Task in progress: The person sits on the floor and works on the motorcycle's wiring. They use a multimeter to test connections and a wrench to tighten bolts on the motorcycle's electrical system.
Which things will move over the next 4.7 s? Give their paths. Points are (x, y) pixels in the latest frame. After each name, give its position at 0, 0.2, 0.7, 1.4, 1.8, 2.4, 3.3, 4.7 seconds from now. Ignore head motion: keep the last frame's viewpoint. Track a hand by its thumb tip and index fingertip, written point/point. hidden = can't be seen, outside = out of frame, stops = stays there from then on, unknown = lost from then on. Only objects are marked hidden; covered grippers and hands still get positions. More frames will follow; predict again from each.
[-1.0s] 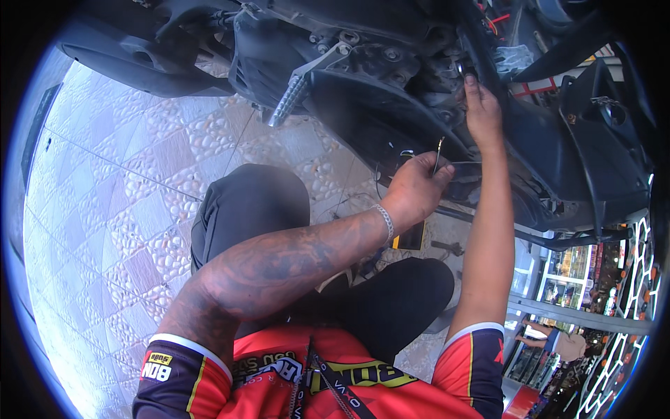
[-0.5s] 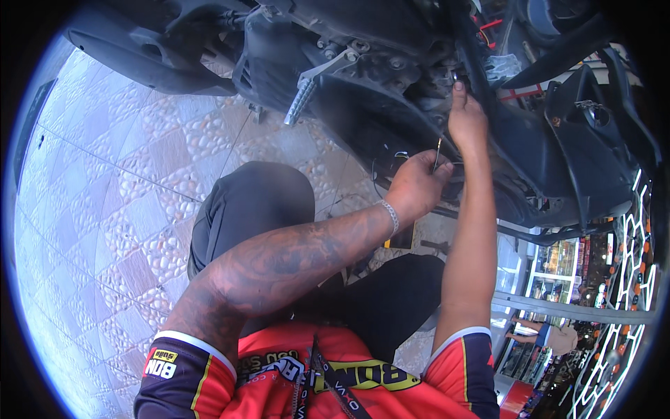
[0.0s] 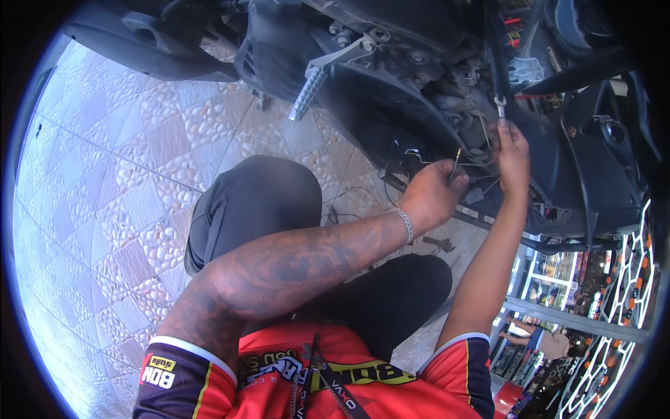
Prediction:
small silver wrench: (501, 113) (499, 119) (490, 99) (489, 97) (489, 95) hidden hidden (501, 111)
black multimeter probe with metal tip: (454, 168) (455, 170) (459, 170) (455, 160) (451, 154) (460, 168) (459, 174) (455, 179)
left hand: (466, 178)/(460, 186) (468, 181)/(462, 189) (468, 186)/(463, 189) (468, 173)/(463, 179) (463, 167)/(459, 173) (472, 187)/(464, 187) (472, 192)/(463, 192) (468, 201)/(460, 198)
right hand: (501, 115)/(489, 129) (500, 119)/(485, 126) (489, 102)/(486, 105) (488, 103)/(489, 110) (486, 101)/(487, 108) (490, 98)/(507, 114) (492, 93)/(510, 103) (503, 119)/(495, 124)

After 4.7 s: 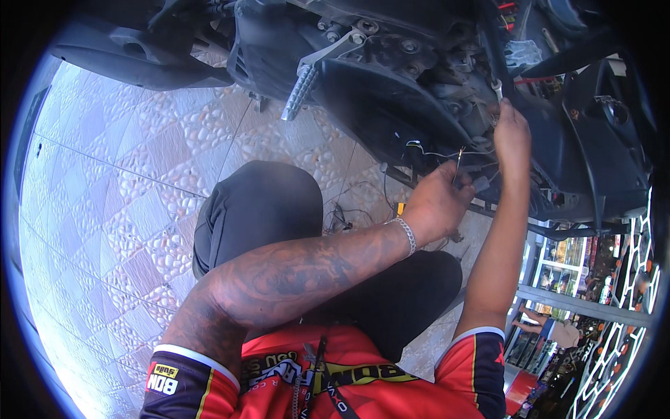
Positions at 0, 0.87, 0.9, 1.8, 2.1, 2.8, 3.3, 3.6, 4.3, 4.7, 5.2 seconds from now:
small silver wrench: (500, 96) (477, 99) (477, 99) (473, 80) (486, 89) (497, 102) (478, 99) (477, 95) (494, 104) (478, 91) (491, 90)
left hand: (472, 191)/(463, 188) (472, 194)/(462, 189) (472, 192)/(462, 188) (465, 191)/(458, 188) (463, 201)/(456, 196) (464, 195)/(455, 189) (464, 199)/(454, 191) stops
right hand: (503, 104)/(496, 110) (480, 96)/(469, 93) (479, 93)/(468, 90) (479, 70)/(473, 70) (488, 87)/(483, 89) (504, 108)/(494, 110) (483, 84)/(473, 82) (482, 81)/(470, 77) (501, 109)/(490, 106) (482, 81)/(472, 77) (501, 102)/(492, 100)

